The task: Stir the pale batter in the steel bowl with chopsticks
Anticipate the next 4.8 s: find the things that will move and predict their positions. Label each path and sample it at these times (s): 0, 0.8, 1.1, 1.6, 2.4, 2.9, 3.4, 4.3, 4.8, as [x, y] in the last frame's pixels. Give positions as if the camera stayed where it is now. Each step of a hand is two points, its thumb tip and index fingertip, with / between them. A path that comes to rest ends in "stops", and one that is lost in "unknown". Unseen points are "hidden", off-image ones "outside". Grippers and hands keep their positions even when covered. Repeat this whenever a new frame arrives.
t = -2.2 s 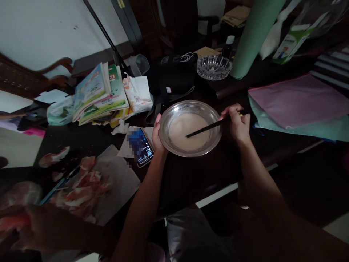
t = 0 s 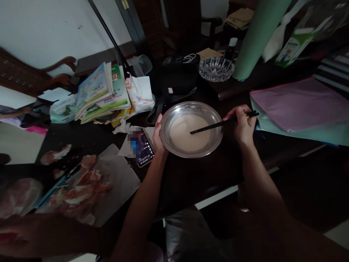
pair of black chopsticks: [224, 123] [220, 125] [222, 124] [214, 126] [218, 120] [220, 124] [216, 123] [222, 125] [214, 126]
right hand: [236, 108]/[228, 116] [232, 110]/[225, 117] [233, 109]/[226, 116] [229, 111]/[223, 117] [232, 110]/[225, 116] [232, 109]/[225, 116] [229, 111]/[223, 117] [236, 108]/[227, 115] [228, 111]/[221, 118]

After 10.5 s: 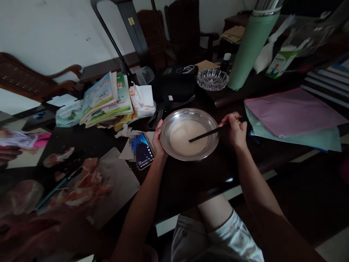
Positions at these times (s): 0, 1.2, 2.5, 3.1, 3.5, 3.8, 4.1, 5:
right hand: [228, 115]/[222, 122] [228, 114]/[222, 122] [225, 116]/[219, 122] [226, 116]/[221, 123] [226, 116]/[221, 122] [220, 119]/[216, 124] [225, 117]/[219, 122] [223, 117]/[218, 123]

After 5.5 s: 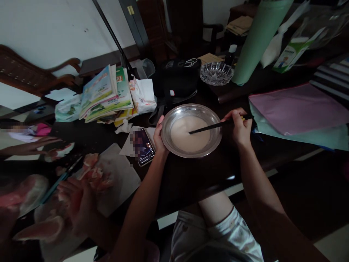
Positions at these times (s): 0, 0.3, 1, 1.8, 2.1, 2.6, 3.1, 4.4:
pair of black chopsticks: [220, 124] [219, 124] [217, 122] [216, 122] [213, 127] [216, 125] [222, 123] [215, 125]

